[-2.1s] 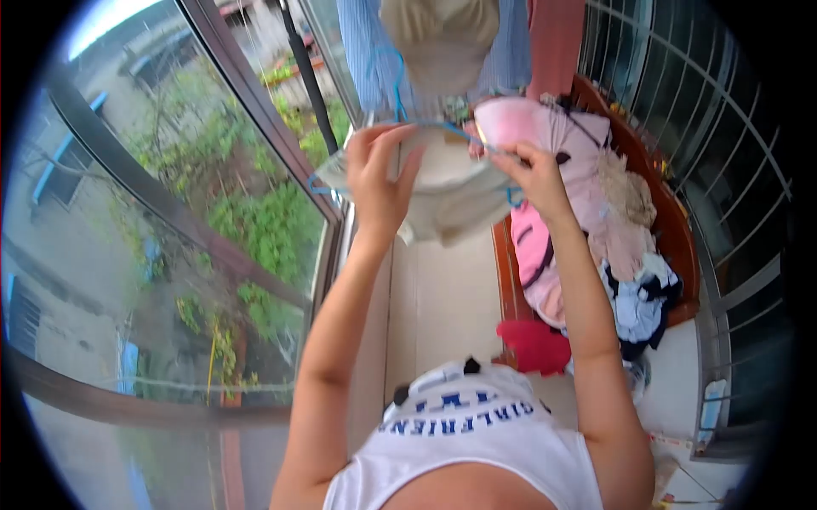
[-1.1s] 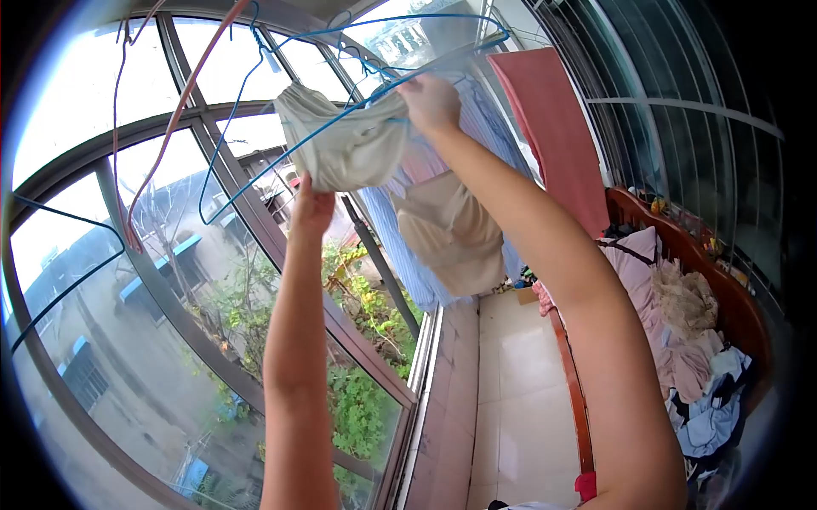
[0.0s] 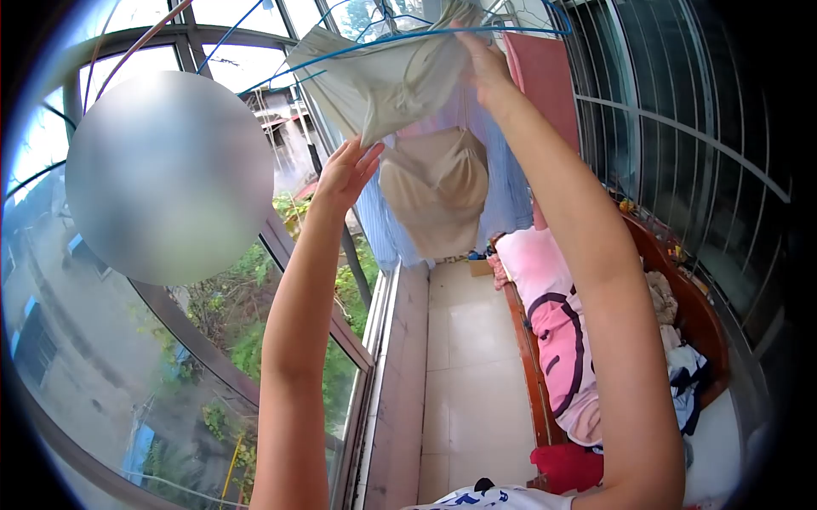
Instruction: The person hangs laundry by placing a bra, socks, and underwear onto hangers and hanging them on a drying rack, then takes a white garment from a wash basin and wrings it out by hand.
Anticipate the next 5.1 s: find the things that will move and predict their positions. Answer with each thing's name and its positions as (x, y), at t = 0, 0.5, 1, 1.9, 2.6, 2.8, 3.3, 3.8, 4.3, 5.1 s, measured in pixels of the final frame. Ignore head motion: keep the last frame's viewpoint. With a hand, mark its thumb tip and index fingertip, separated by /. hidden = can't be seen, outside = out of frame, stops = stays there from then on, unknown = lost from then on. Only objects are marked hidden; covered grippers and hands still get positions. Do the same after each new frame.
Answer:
left hand: (356, 137)/(364, 134) (419, 228)/(457, 231) outside unknown
right hand: (447, 32)/(458, 40) (447, 268)/(462, 239) outside unknown

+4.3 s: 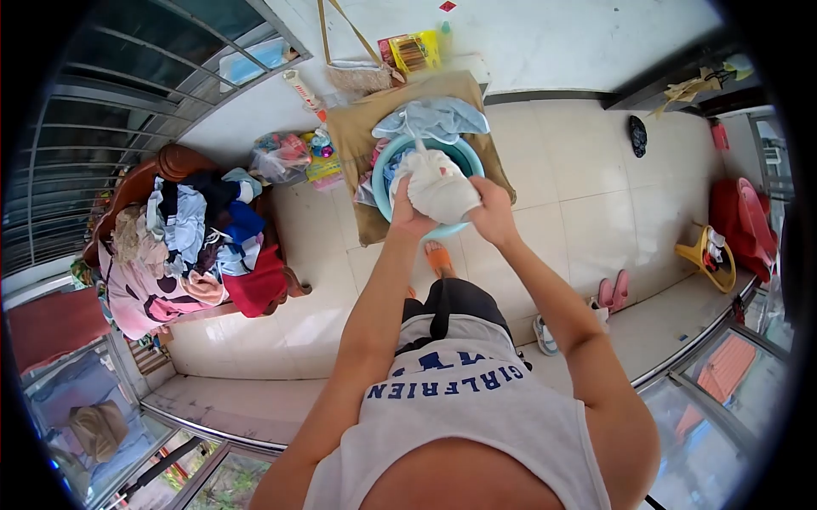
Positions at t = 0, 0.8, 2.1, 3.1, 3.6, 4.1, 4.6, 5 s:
white garment: (437, 186) (420, 172) (440, 186) (439, 202) (416, 202) (409, 210) (414, 205) (413, 214)
left hand: (412, 168)/(439, 161) (424, 158)/(436, 159) (427, 171)/(445, 169) (416, 192)/(426, 201) (426, 188)/(416, 194) (404, 202)/(415, 196) (413, 188)/(434, 184) (421, 204)/(419, 186)
right hand: (462, 204)/(460, 191) (448, 199)/(444, 155) (465, 173)/(431, 171) (421, 179)/(426, 176) (426, 206)/(429, 211) (460, 210)/(465, 165) (459, 157)/(435, 154) (434, 201)/(426, 199)

